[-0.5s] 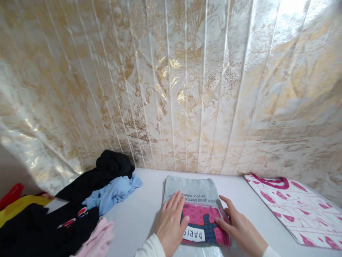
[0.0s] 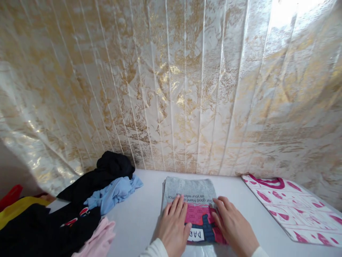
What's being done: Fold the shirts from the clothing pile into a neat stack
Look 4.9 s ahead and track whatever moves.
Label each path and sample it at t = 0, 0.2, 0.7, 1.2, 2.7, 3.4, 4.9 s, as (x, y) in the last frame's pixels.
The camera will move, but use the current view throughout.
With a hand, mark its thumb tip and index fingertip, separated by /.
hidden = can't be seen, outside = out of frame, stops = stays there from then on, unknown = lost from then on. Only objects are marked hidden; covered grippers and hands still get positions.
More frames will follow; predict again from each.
gray Love Paris cat shirt: (193, 211) (193, 211) (193, 211) (189, 208) (200, 233) (201, 226) (197, 228)
left hand: (192, 223)/(189, 203) (195, 216)/(193, 198) (173, 200)/(171, 186) (165, 188)/(162, 186) (167, 220)/(170, 189) (178, 189)/(178, 185) (188, 217)/(186, 197)
right hand: (212, 212)/(210, 204) (197, 215)/(196, 198) (200, 202)/(202, 188) (198, 198)/(201, 185) (233, 215)/(227, 195) (223, 197)/(224, 197) (206, 227)/(205, 206)

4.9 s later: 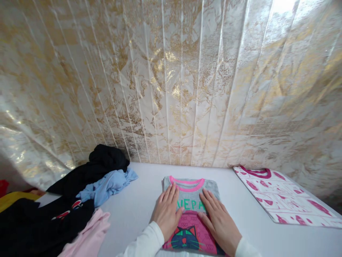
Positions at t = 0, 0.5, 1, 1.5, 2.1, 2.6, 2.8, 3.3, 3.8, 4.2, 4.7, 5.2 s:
gray Love Paris cat shirt: (190, 216) (190, 216) (190, 216) (190, 216) (190, 216) (190, 216) (190, 216) (194, 220) (202, 215) (278, 188) (289, 194) (285, 196)
left hand: (182, 206)/(180, 188) (185, 220)/(182, 200) (185, 229)/(184, 203) (178, 197)/(175, 180) (166, 214)/(168, 195) (176, 224)/(175, 201) (167, 231)/(167, 206) (173, 224)/(170, 210) unknown
right hand: (199, 214)/(199, 195) (200, 206)/(203, 191) (194, 220)/(195, 199) (196, 195)/(200, 180) (201, 215)/(201, 195) (195, 221)/(195, 201) (215, 215)/(213, 201) (218, 210)/(218, 205) (226, 201)/(219, 184) (303, 177)/(292, 169) unknown

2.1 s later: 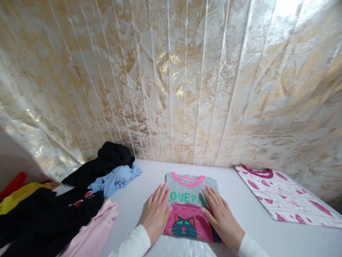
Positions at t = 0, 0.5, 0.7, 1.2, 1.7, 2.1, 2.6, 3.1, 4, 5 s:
gray Love Paris cat shirt: (190, 206) (190, 206) (190, 206) (195, 214) (203, 210) (281, 187) (290, 191) (288, 194) hidden (280, 203)
left hand: (169, 207)/(170, 190) (177, 216)/(177, 196) (170, 222)/(170, 200) (175, 216)/(172, 203) unknown
right hand: (202, 209)/(202, 192) (196, 215)/(196, 197) (215, 210)/(214, 197) (218, 205)/(218, 201) (225, 197)/(220, 181) (303, 177)/(293, 170) unknown

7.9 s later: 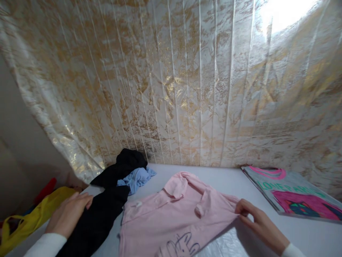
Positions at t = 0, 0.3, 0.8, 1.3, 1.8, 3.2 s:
pink bunny T-shirt: (174, 218) (189, 220) (194, 216) (207, 203) (212, 207) (218, 203)
black garment with red and white print: (94, 223) (102, 215) (108, 208) stops
left hand: (84, 207)/(87, 212) (94, 200)/(106, 201) (184, 187)/(181, 186) (168, 160)/(169, 160) (211, 207)/(217, 208) (159, 148)/(156, 148)
right hand: (240, 218)/(238, 219) (238, 211)/(233, 203) (226, 212)/(220, 208) (269, 188)/(278, 192) (215, 191)/(211, 191) (306, 161)/(302, 159)

